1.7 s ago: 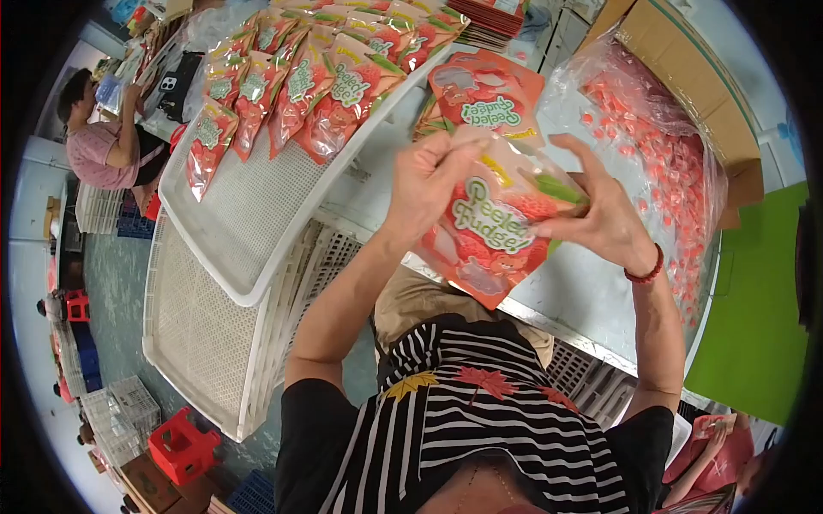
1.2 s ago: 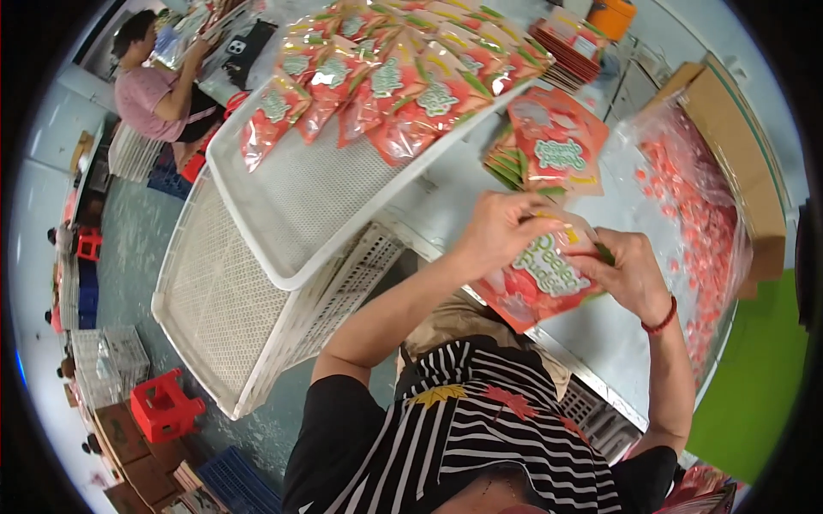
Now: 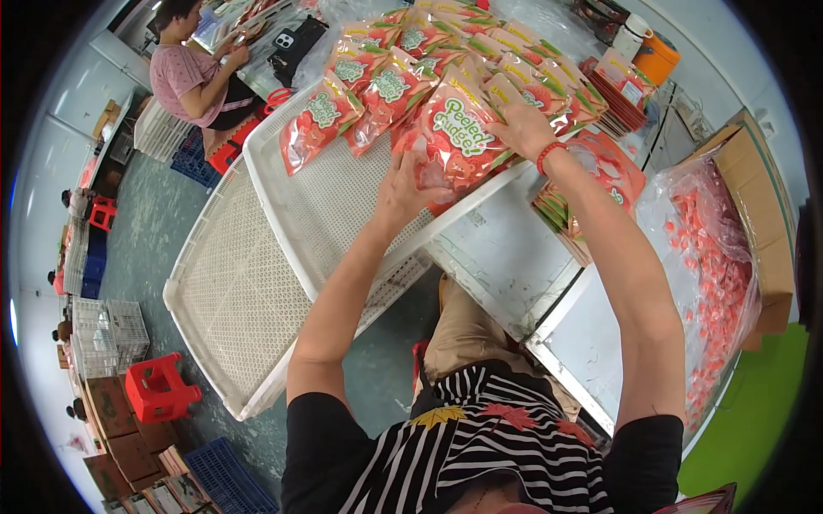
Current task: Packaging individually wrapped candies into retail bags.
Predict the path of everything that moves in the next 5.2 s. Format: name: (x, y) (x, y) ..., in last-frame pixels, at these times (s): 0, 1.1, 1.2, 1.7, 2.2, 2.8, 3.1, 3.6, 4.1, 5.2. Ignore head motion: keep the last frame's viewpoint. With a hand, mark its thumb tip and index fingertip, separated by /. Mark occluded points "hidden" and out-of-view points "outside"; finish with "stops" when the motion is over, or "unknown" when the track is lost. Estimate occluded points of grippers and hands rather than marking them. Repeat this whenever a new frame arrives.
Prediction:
red Peeled Fudge pouch: (453, 135) (451, 156) stops
red Peeled Fudge pouch: (607, 173) (598, 186) (593, 183) (634, 207) (638, 264) (632, 289) (645, 308) (644, 340) (630, 330) (589, 296)
left hand: (445, 192)/(423, 153) (595, 233)/(601, 218) (588, 228)/(591, 216) (630, 263)/(624, 253) (627, 295)/(618, 290) (622, 340)/(642, 330) (635, 362)/(661, 351) (614, 394)/(669, 362) (611, 357)/(652, 321) (580, 318)/(605, 256)
right hand: (480, 126)/(502, 115) (559, 320)/(560, 315) (559, 321)/(561, 316) (619, 285)/(615, 280) (636, 305)/(626, 312) (629, 332)/(619, 333) (646, 344)/(641, 328) (663, 342)/(639, 324) (640, 355)/(633, 338) (696, 317)/(713, 303)

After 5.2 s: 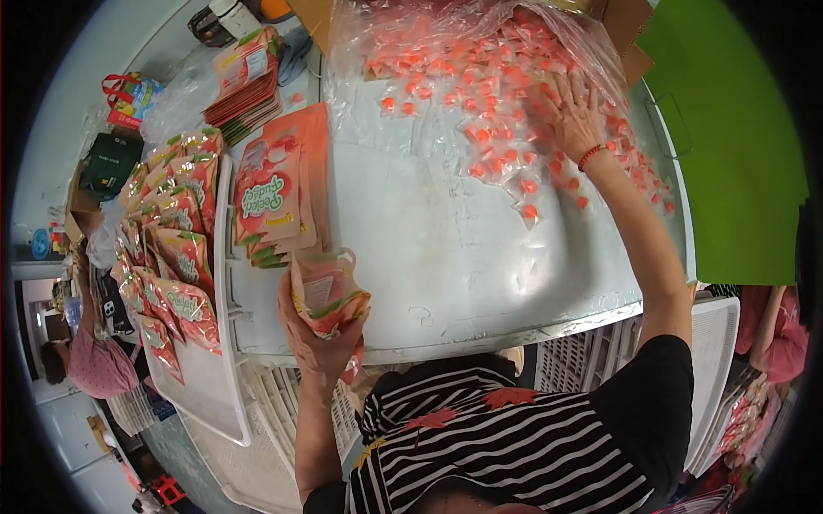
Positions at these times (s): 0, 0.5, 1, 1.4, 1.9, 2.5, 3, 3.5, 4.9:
red Peeled Fudge pouch: (329, 302) (321, 324) (299, 325) (294, 322) (290, 317) (297, 311) (312, 305) (301, 308) (310, 311)
bunch of wrapped red candies: hidden (450, 211) (445, 219) (423, 221) (380, 264) stops
bunch of wrapped red candies: hidden hidden hidden hidden (549, 172) (506, 212) (500, 209) (435, 253) (435, 253)
bunch of wrapped red candies: hidden hidden hidden hidden hidden hidden hidden (485, 145) (465, 159)
left hand: (357, 313)/(285, 276) (353, 329)/(273, 300) (337, 329)/(257, 302) (331, 327)/(249, 302) (325, 327)/(251, 303) (334, 324)/(260, 295) (346, 317)/(272, 284) (341, 322)/(262, 291) (345, 323)/(265, 294)
right hand: (534, 122)/(534, 90) (424, 226)/(424, 192) (539, 158)/(526, 148) (398, 255)/(397, 217) (530, 186)/(535, 158) (615, 205)/(603, 192) (480, 233)/(489, 191) (439, 207)/(437, 172) (470, 153)/(470, 132)

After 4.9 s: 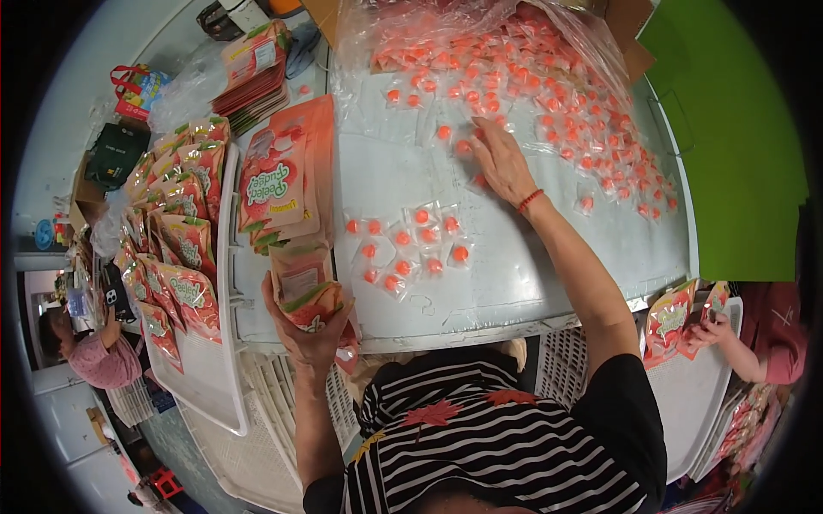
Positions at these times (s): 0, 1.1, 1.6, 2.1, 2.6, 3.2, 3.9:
red Peeled Fudge pouch: (311, 293) (330, 279) (330, 273) (336, 271) (336, 266) (286, 268) (315, 265)
bunch of wrapped red candies: (440, 239) (425, 249) (407, 274) (407, 274) (407, 274) (407, 274) (391, 231)
bunch of wrapped red candies: (471, 146) (438, 198) (410, 209) (376, 207) (370, 221) hidden hidden
left hand: (346, 306)/(267, 273) (361, 295)/(285, 258) (380, 276)/(320, 227) (387, 279)/(340, 227) (390, 276)/(333, 226) (336, 278)/(246, 256) (359, 275)/(271, 245)
right hand: (476, 142)/(477, 121) (444, 234)/(437, 182) (418, 222)/(412, 204) (369, 229)/(380, 227) (371, 196)/(367, 211) (390, 249)/(390, 205) (380, 235)/(385, 234)

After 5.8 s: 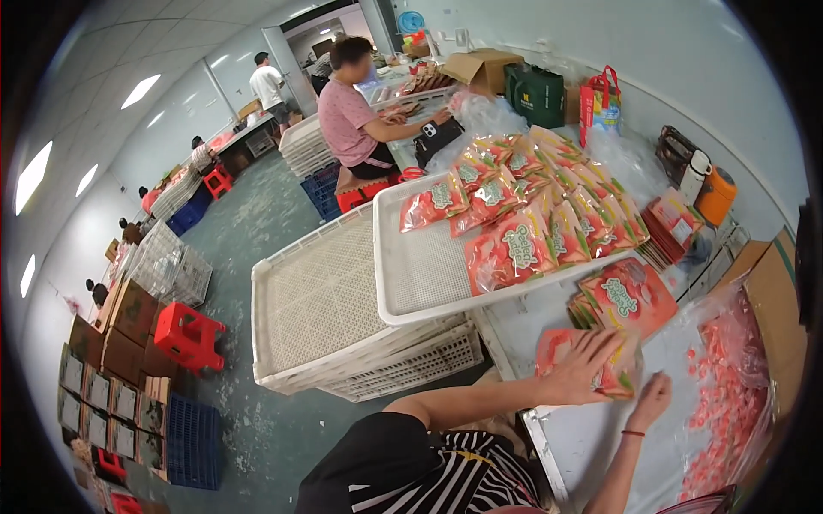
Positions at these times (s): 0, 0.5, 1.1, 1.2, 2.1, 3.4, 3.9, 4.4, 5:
red Peeled Fudge pouch: (588, 362) (596, 375) (601, 376) (613, 381) (602, 381) (592, 394) (575, 395) (574, 399) (582, 393)
left hand: (610, 398)/(620, 334) (613, 410)/(632, 351) (628, 401)/(631, 324) (624, 392)/(631, 312) (630, 366)/(634, 361) (624, 361)/(622, 352) (612, 365)/(606, 359) (609, 372)/(604, 365) (618, 366)/(616, 360)
right hand: (657, 373)/(651, 375) (645, 362)/(640, 364) (635, 370)/(641, 363) (638, 378)/(645, 372) (632, 410)/(639, 389) (640, 397)/(655, 392) (617, 392)/(627, 396) (617, 386)/(632, 391) (624, 387)/(636, 395)

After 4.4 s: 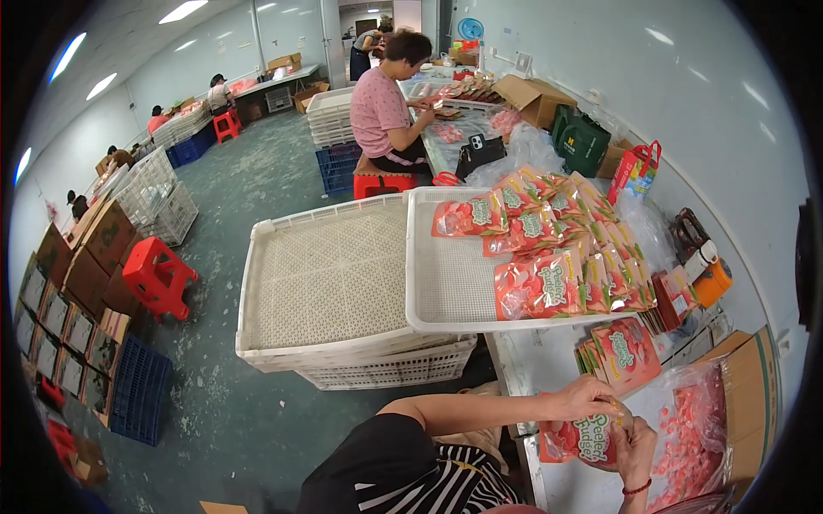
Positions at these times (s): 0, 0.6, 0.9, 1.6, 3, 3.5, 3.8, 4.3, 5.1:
red Peeled Fudge pouch: (586, 433) (592, 429) (590, 434) (588, 405) (531, 245) (532, 240) (519, 250) stops
red Peeled Fudge pouch: (625, 351) (625, 351) (625, 351) (625, 351) (625, 351) (625, 351) (625, 351) (628, 350) (628, 411)
left hand: (616, 415)/(609, 408) (622, 411)/(619, 406) (619, 419)/(616, 413) (614, 384)/(605, 381) (527, 276)/(521, 245) (522, 253)/(522, 233) (594, 353)/(609, 346) (599, 359)/(607, 355) (612, 437)/(618, 425)
right hand: (614, 427)/(625, 434) (621, 429)/(628, 437) (619, 434)/(627, 442) (610, 446)/(617, 444) (597, 425)/(595, 416) (559, 453)/(559, 450) (564, 452)/(560, 449) (566, 449)/(564, 445) (618, 456)/(613, 452)

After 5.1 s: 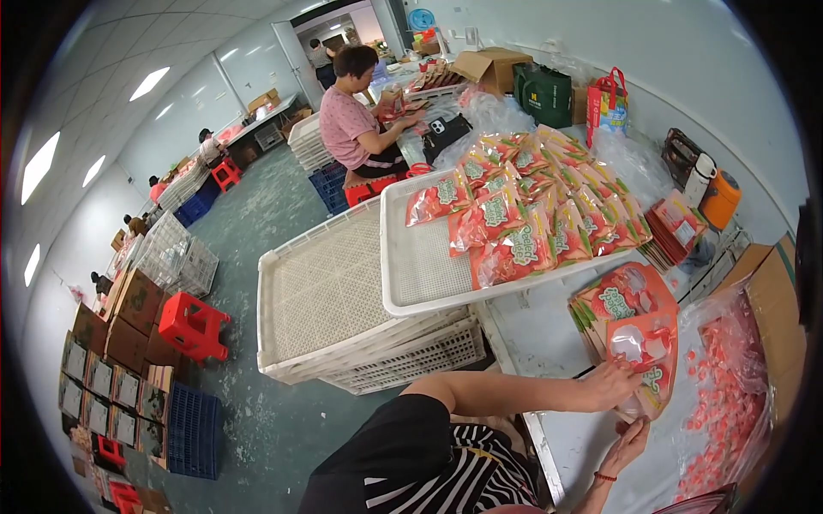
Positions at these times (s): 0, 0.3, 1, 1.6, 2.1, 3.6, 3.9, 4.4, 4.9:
red Peeled Fudge pouch: (642, 362) (625, 366) (637, 372) (619, 411) (608, 415) (570, 361) (574, 360) (570, 351) (566, 349)
bunch of wrapped red candies: hidden hidden hidden hidden hidden (633, 448) (634, 437) (601, 413) (601, 413)
left hand: (628, 395)/(633, 380) (620, 412)/(633, 400) (626, 430)/(642, 420) (613, 473)/(637, 462) (579, 459)/(636, 434) (553, 378)/(575, 324) (559, 384)/(577, 324) (553, 372)/(572, 318) (547, 370)/(564, 315)
right hand: (640, 416)/(637, 411) (627, 415)/(637, 409) (645, 418)/(639, 404) (635, 441)/(631, 426) (621, 424)/(622, 402) (680, 477)/(678, 462) (616, 440)/(644, 423) (634, 405)/(659, 396) (699, 387)/(704, 379)

